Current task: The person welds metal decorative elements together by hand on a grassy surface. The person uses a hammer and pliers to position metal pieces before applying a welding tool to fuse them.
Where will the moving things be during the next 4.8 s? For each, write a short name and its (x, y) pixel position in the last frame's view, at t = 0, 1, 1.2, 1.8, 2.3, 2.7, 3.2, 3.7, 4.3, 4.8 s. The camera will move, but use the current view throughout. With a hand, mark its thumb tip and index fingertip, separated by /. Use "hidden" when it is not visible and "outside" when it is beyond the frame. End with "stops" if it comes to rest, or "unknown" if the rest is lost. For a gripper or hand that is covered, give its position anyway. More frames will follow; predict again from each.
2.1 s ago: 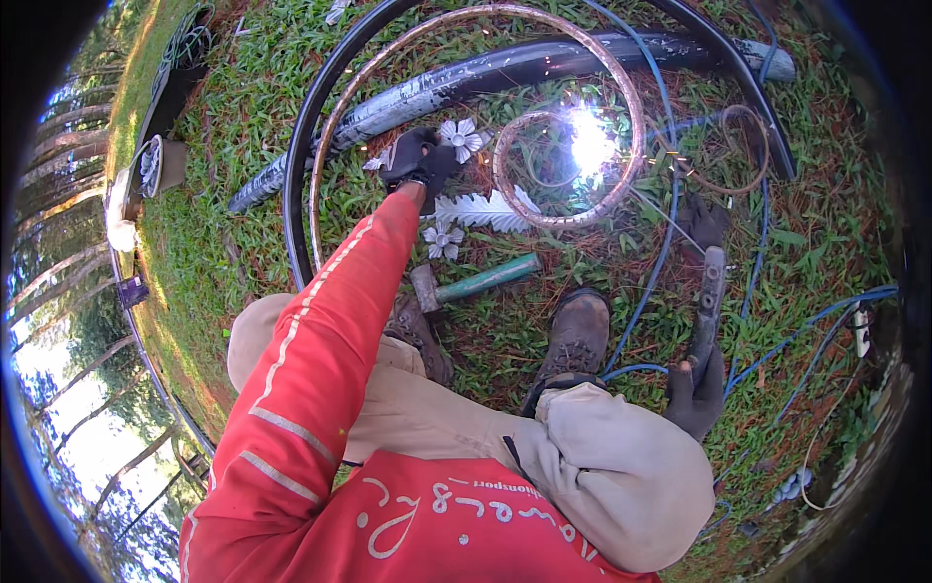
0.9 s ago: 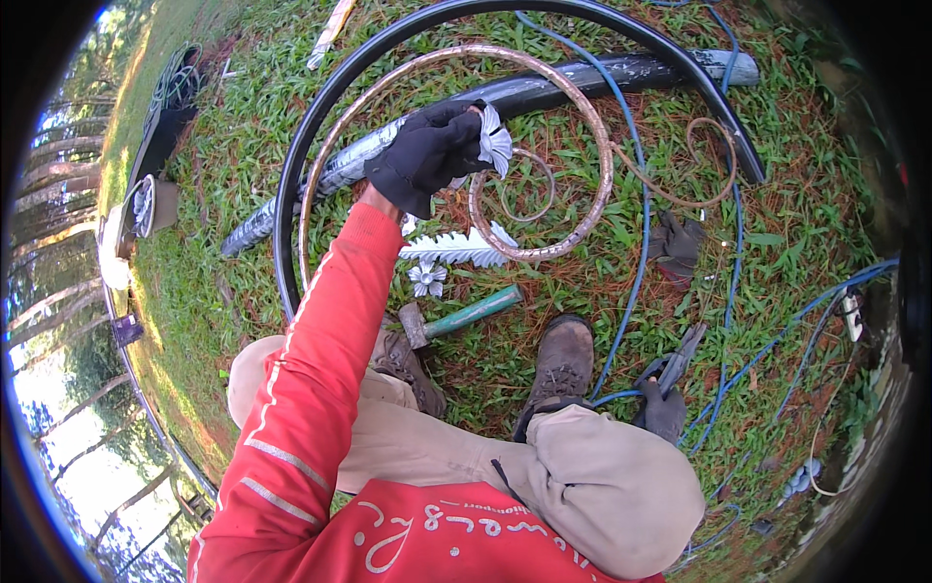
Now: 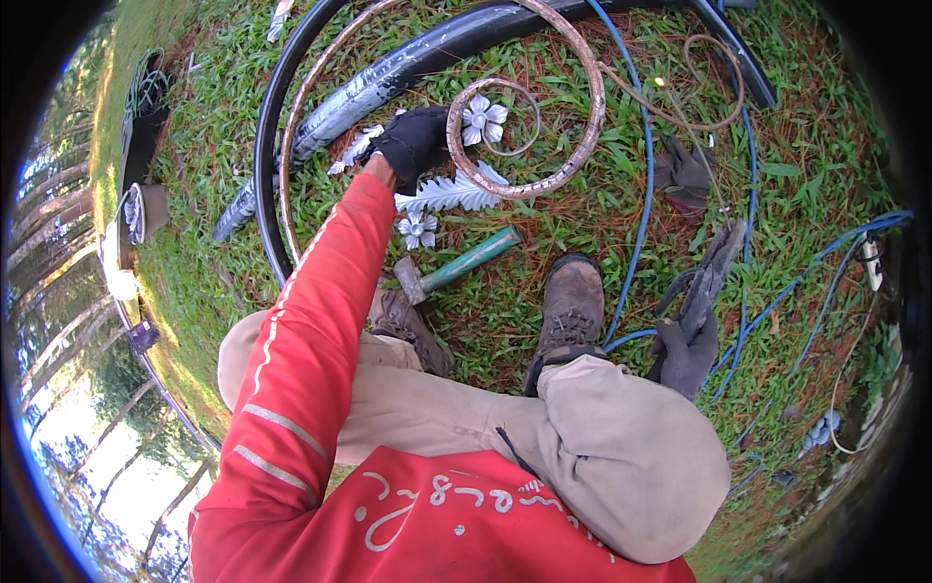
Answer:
welding electrode holder with rod: (709, 280) (687, 266) (683, 262) (676, 257) (720, 246) (707, 155) (715, 208) (708, 216) (698, 190) (720, 210)
silver metal flower: (484, 120) (493, 128) (491, 127) (490, 128) (455, 95) (467, 75) (463, 58) (498, 111) (490, 114) (535, 85)
left hand: (456, 129)/(462, 124) (458, 122)/(471, 118) (456, 122)/(467, 118) (455, 119)/(467, 116) (431, 96)/(437, 93) (437, 53)/(440, 59) (445, 36)/(441, 35) (496, 75)/(490, 72) (484, 88)/(480, 92) (531, 61)/(543, 56)
right hand: (667, 319)/(687, 302) (648, 322)/(679, 296) (650, 318)/(681, 295) (653, 308)/(680, 286) (657, 280)/(677, 270) (633, 198)/(656, 190) (652, 240)/(673, 235) (652, 250)/(672, 248) (633, 231)/(663, 224) (654, 238)/(676, 234)

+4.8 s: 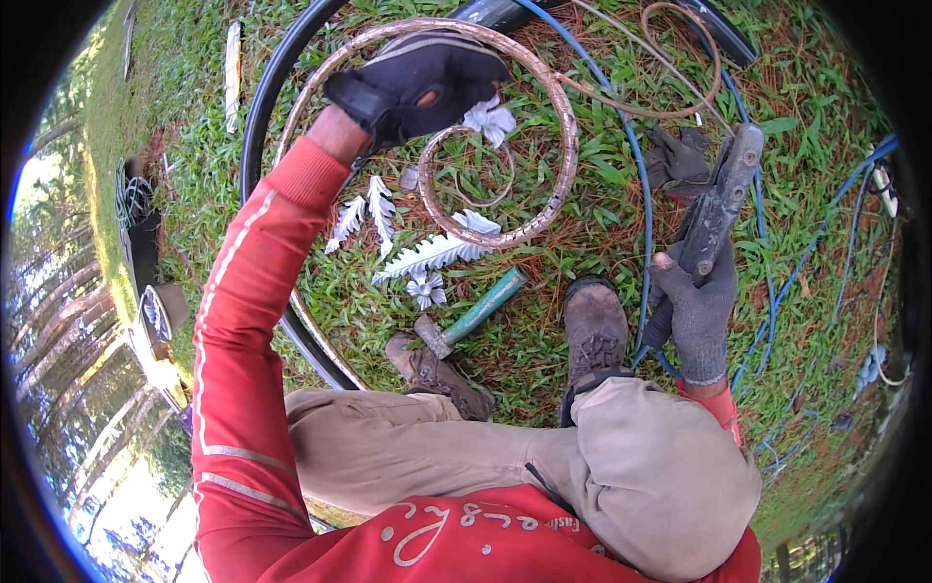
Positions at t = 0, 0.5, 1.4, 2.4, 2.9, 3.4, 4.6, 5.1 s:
welding electrode holder with rod: (721, 201) (738, 249) (755, 323) (736, 291) (694, 270) (672, 264) (660, 251) (658, 255)
silver metal flower: (489, 120) (481, 160) (477, 172) (465, 170) stops
left hand: (477, 96)/(489, 83) (472, 133)/(485, 126) (471, 106)/(482, 101) (426, 170)/(439, 171) (418, 170)/(434, 174) (421, 168)/(435, 175) (420, 191)/(434, 185) (423, 173)/(437, 176)

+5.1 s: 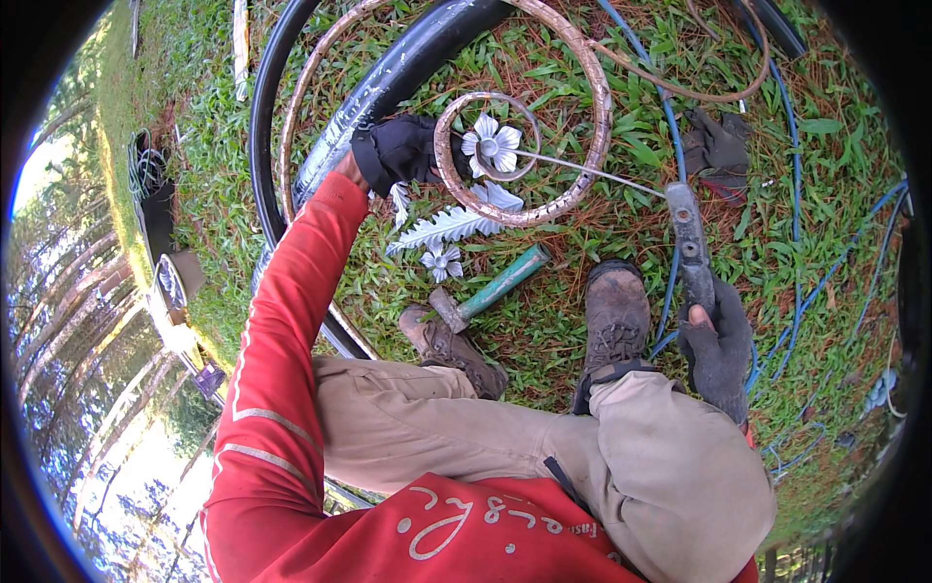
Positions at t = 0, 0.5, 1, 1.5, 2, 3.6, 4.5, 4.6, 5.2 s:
welding electrode holder with rod: (690, 248) (694, 247) (691, 249) (725, 247) (690, 245) (681, 239) (688, 241) (686, 241) (680, 241)
left hand: (444, 141)/(459, 144) (443, 152)/(456, 147) (443, 152)/(455, 149) (441, 150)/(454, 148) (440, 162)/(458, 150) (441, 141)/(457, 141) (443, 150)/(456, 149) stops
right hand: (692, 305)/(696, 281) (696, 304)/(697, 286) (696, 305)/(694, 293) (713, 310)/(714, 287) (691, 305)/(700, 276) (685, 300)/(693, 272) stops

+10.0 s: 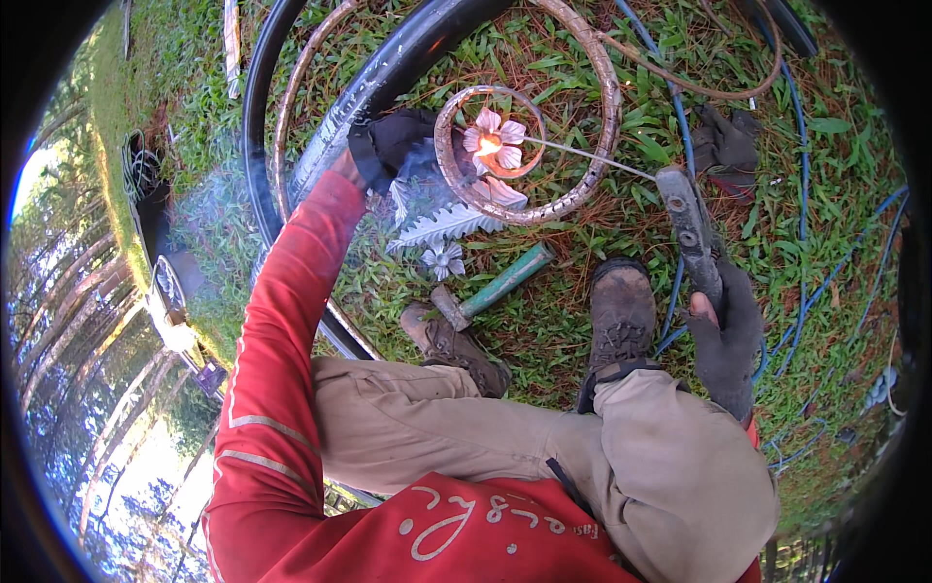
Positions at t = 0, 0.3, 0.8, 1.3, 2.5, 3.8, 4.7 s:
welding electrode holder with rod: (689, 232) (680, 233) (673, 232) (672, 229) (714, 223) (735, 229) (790, 265)
left hand: (434, 154)/(447, 142) (444, 151)/(456, 145) (440, 151)/(452, 144) (437, 158)/(449, 146) (447, 148)/(460, 145) (450, 158)/(454, 160) (375, 254)/(368, 270)
right hand: (695, 294)/(714, 257) (689, 295)/(708, 259) (685, 291)/(704, 258) (684, 289)/(699, 254) (709, 290)/(719, 261) (724, 285)/(721, 275) (768, 286)/(770, 270)

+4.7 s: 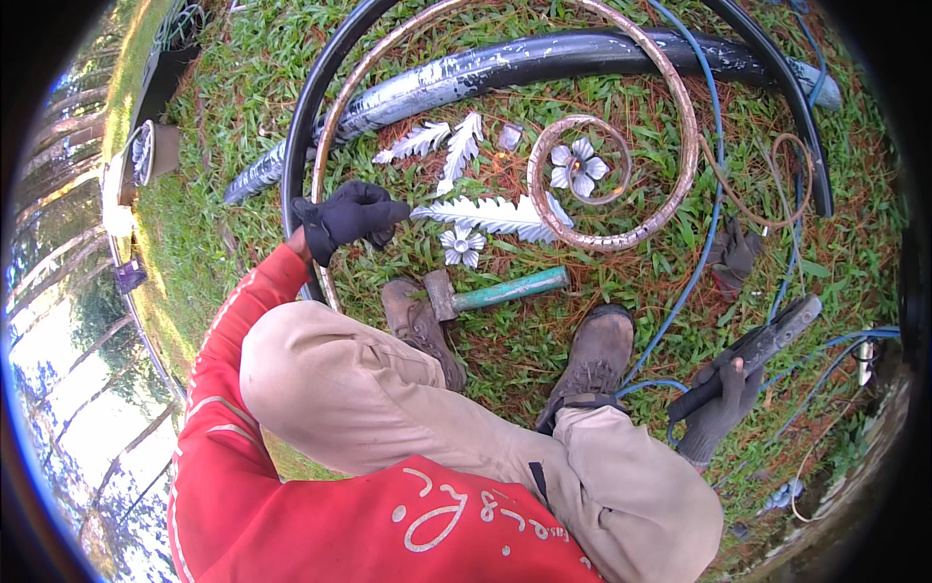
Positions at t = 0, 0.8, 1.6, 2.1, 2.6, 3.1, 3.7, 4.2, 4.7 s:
welding electrode holder with rod: (757, 347) (744, 374) (715, 201) (735, 206) (743, 219) (740, 322) (701, 306) (687, 293) (683, 288)
short thin metal rod: hidden hidden hidden hidden hidden hidden (581, 215) (564, 187) (561, 186)
left hand: (402, 211)/(386, 223) (443, 204)/(442, 204) (535, 93)/(508, 95) (513, 301)/(523, 295) (512, 309)/(506, 311) (547, 267)/(541, 257) (587, 224)/(583, 235) (575, 204)/(571, 211) (573, 217)/(570, 214)
right hand: (738, 357)/(739, 348) (711, 374)/(721, 375) (691, 193)/(709, 165) (698, 215)/(713, 198) (690, 251)/(716, 236) (693, 363)/(717, 348) (679, 367)/(697, 341) (675, 355)/(690, 331) (672, 353)/(688, 328)

